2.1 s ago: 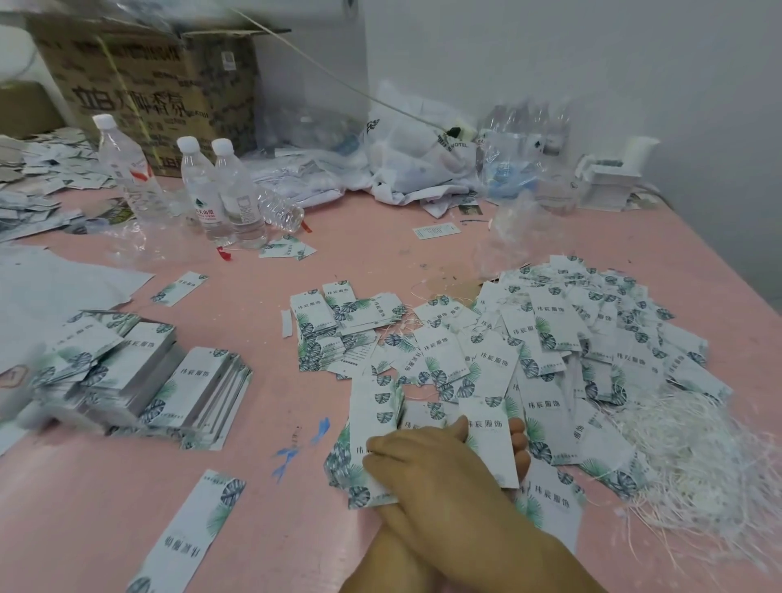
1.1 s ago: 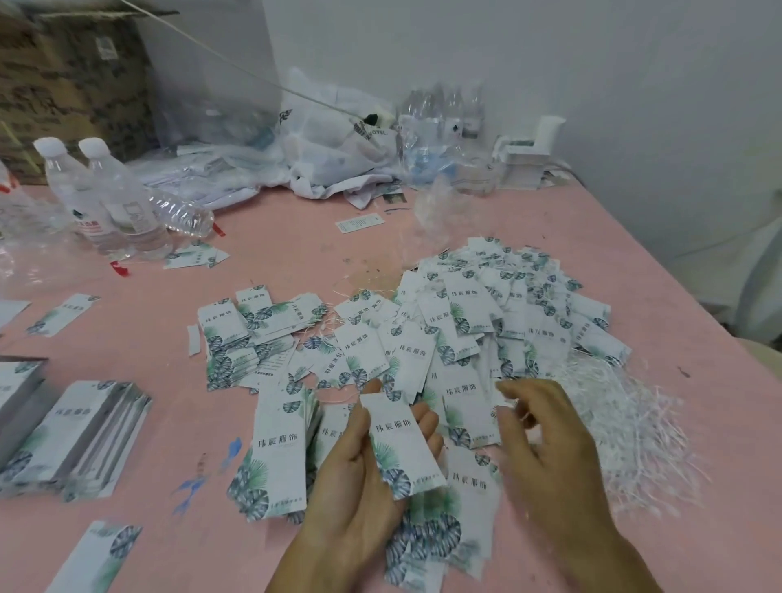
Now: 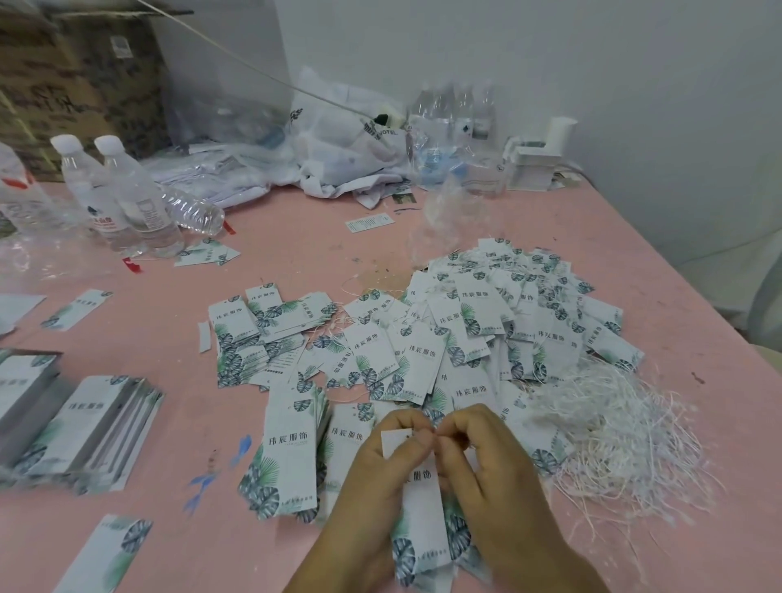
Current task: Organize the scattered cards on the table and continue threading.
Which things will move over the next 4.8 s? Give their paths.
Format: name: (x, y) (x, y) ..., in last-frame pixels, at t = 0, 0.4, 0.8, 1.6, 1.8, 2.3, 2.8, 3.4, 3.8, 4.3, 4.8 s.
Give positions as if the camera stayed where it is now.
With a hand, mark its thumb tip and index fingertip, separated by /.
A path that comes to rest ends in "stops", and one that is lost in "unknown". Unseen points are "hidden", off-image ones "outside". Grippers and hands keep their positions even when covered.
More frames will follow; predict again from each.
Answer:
set of white leaf-print tags: (417, 501) (414, 503) (391, 475) (408, 488) (399, 488) (400, 478) (414, 501) (417, 490) (431, 486) (427, 493) (428, 501)
white tag string: (435, 432) (434, 433) (394, 402) (405, 415) (406, 426) (477, 397) (433, 440) (473, 424) (449, 428) (445, 433) (444, 438)
left hand: (442, 438)/(432, 434) (443, 438)/(430, 446) (382, 402)/(376, 407) (413, 415)/(404, 427) (398, 416)/(388, 422) (393, 401)/(391, 418) (438, 431)/(428, 441) (414, 447)/(435, 416) (439, 437)/(436, 408) (448, 447)/(434, 413) (451, 444)/(434, 418)
right hand: (442, 437)/(434, 442) (445, 442)/(430, 435) (577, 389)/(561, 370) (468, 430)/(465, 376) (433, 444)/(417, 430) (563, 394)/(552, 378) (426, 455)/(425, 420) (523, 407)/(521, 405) (445, 434)/(445, 438) (438, 441)/(442, 442) (436, 450)/(444, 453)

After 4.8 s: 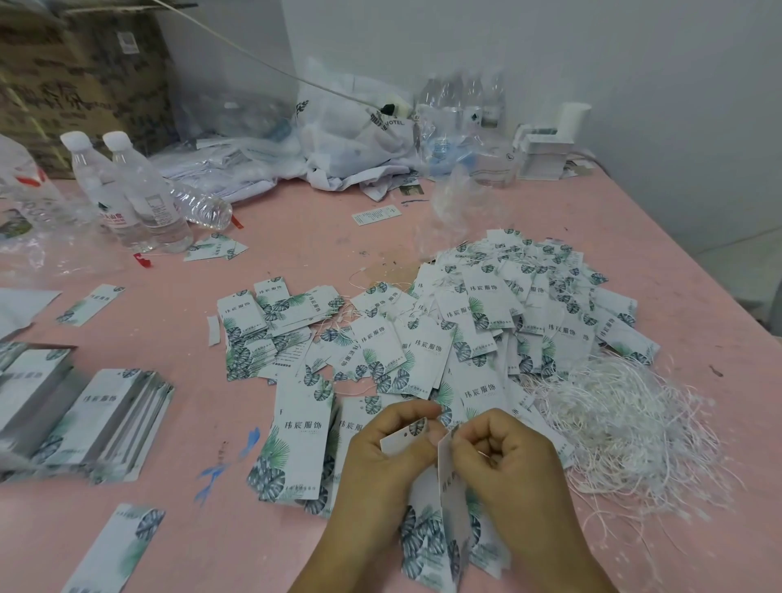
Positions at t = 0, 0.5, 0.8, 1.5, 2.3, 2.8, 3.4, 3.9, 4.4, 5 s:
set of white leaf-print tags: (434, 495) (443, 477) (439, 469) (426, 482) (426, 480) (447, 487) (439, 461) (428, 480) (438, 473) (439, 483)
white tag string: (450, 432) (441, 424) (443, 414) (436, 433) (437, 430) (441, 426) (422, 410) (409, 456) (463, 429) (458, 435)
left hand: (457, 438)/(440, 412) (416, 414)/(413, 400) (410, 411)/(406, 398) (440, 424)/(427, 407) (407, 414)/(445, 433) (442, 424)/(444, 428) (364, 394)/(372, 396) (368, 389)/(378, 393) (433, 433)/(438, 424) (452, 446)/(458, 435)
right hand: (442, 443)/(450, 447) (478, 432)/(465, 424) (500, 410)/(487, 401) (433, 443)/(432, 435) (433, 443)/(438, 445) (441, 433)/(440, 429) (513, 420)/(497, 406) (478, 438)/(471, 429) (498, 426)/(480, 417) (464, 448)/(454, 428)

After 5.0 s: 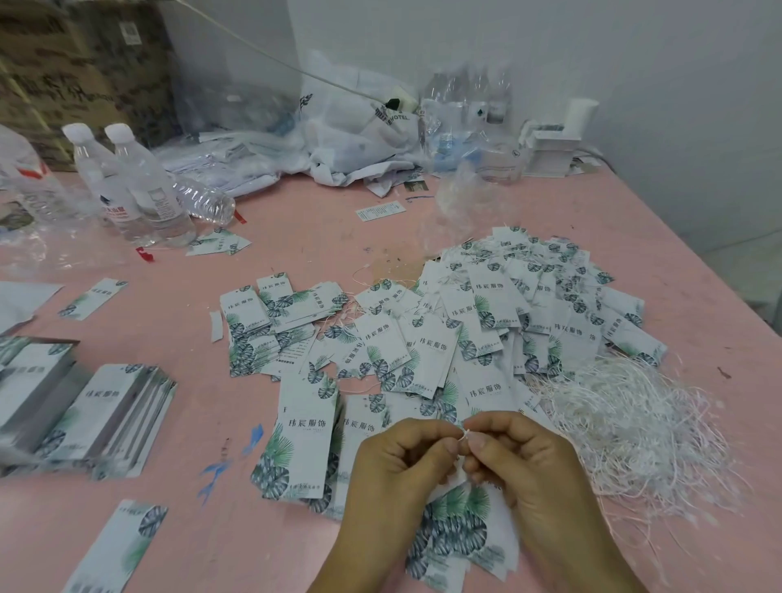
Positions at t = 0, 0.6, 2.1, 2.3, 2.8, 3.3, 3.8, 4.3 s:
set of white leaf-print tags: (445, 484) (444, 481) (447, 479) (441, 480) (442, 458) (476, 441) (508, 314) (461, 317)
white tag string: (464, 435) (461, 436) (466, 435) (425, 440) (375, 402) (451, 426) hidden hidden
left hand: (458, 446)/(465, 435) (455, 439)/(456, 435) (453, 436)/(445, 446) (419, 427)/(423, 436) (354, 377)/(367, 383) (448, 435)/(458, 439) (450, 441)/(463, 438) (443, 450)/(437, 411)
right hand: (470, 449)/(461, 428) (469, 449)/(464, 425) (492, 425)/(483, 404) (457, 465)/(448, 411) (445, 471)/(429, 438) (473, 444)/(456, 411) (506, 326)/(496, 307) (489, 428)/(483, 410)

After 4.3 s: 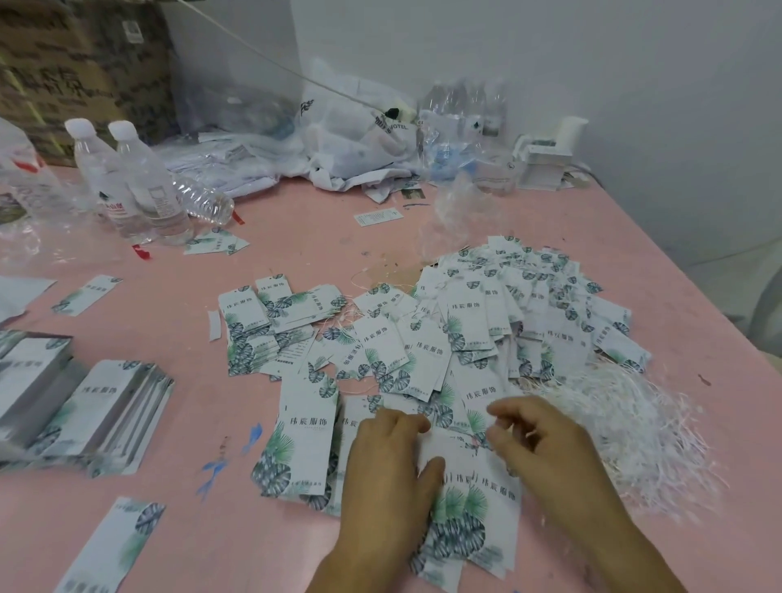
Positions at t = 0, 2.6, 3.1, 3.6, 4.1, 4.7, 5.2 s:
set of white leaf-print tags: (442, 471) hidden hidden hidden (415, 459) (433, 501) (421, 490)
white tag string: hidden hidden hidden hidden (514, 431) (455, 431) (465, 425)

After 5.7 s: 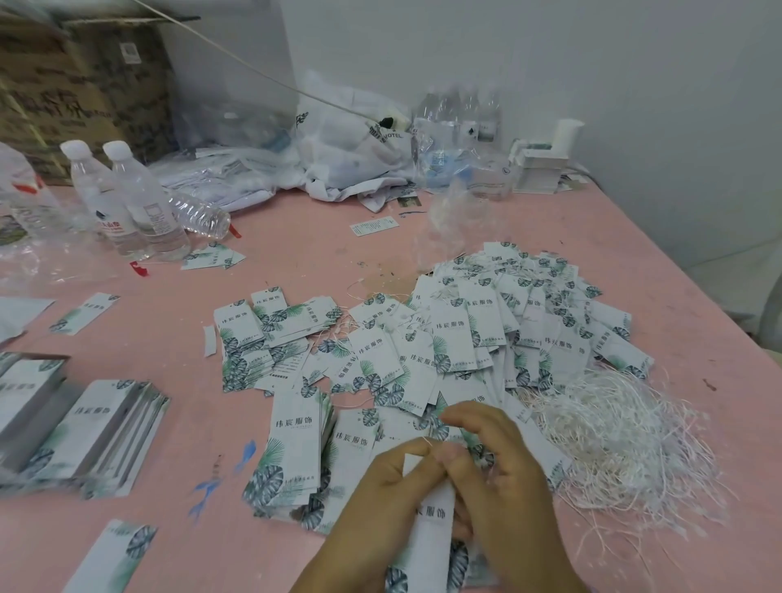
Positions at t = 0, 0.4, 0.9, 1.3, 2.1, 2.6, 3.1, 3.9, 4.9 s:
set of white leaf-print tags: (423, 526) (431, 538) (429, 500) (431, 494) (437, 496) (436, 494) (428, 486) (417, 490) (433, 484)
white tag string: (439, 445) (429, 452) (469, 437) (444, 448) (458, 437) (447, 444) (452, 444) (436, 450) (475, 448)
left hand: (454, 448)/(462, 467) (464, 467)/(479, 486) (428, 462)/(448, 436) (443, 453)/(444, 424) (428, 465)/(455, 442) (456, 459)/(441, 439) (412, 431)/(404, 424) (440, 452)/(433, 431) (430, 464)/(460, 440)
right hand: (443, 446)/(435, 414) (430, 446)/(424, 445) (486, 434)/(472, 431) (442, 447)/(443, 444) (450, 456)/(450, 455) (442, 460)/(444, 472) (494, 429)/(484, 431) (438, 461)/(436, 457) (450, 457)/(454, 455)

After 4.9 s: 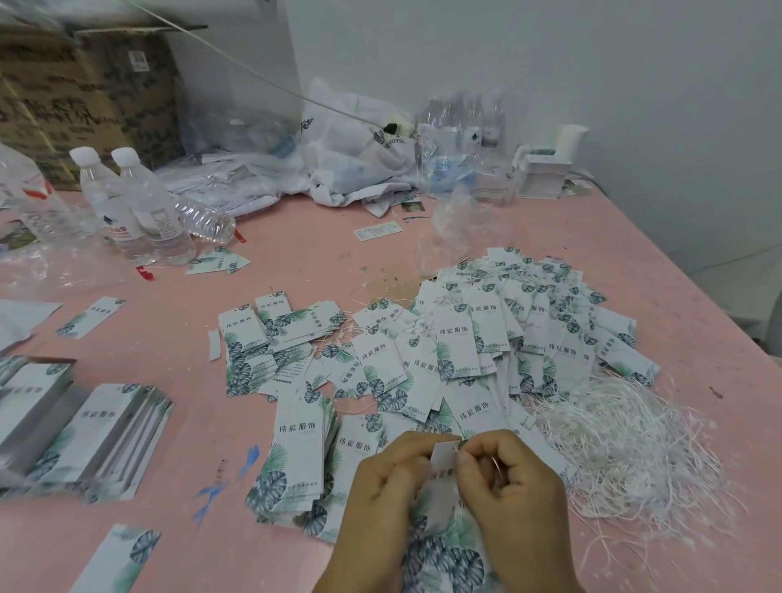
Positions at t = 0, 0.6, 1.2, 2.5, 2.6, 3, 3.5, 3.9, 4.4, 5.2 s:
set of white leaf-print tags: (436, 492) (438, 505) (460, 517) (425, 481) (440, 469) (478, 456) (464, 477) (453, 494) (454, 501) (454, 491)
white tag string: (479, 455) (472, 462) (468, 462) (447, 447) (459, 448) (482, 445) (464, 452) (458, 462) (459, 464) (473, 453)
left hand: (433, 470)/(463, 446) (448, 461)/(462, 458) (456, 472)/(457, 464) (408, 423)/(408, 435) (430, 440)/(432, 452) (454, 471)/(458, 455) (444, 458)/(452, 456) (457, 466)/(455, 464) (461, 469)/(464, 476) (455, 468)/(452, 475)
right hand: (454, 464)/(458, 462) (451, 476)/(458, 487) (440, 465)/(447, 476) (487, 458)/(474, 445) (489, 457)/(477, 441) (519, 444)/(512, 428) (478, 463)/(473, 449) (464, 469)/(457, 472) (462, 471)/(454, 468) (487, 446)/(484, 443)

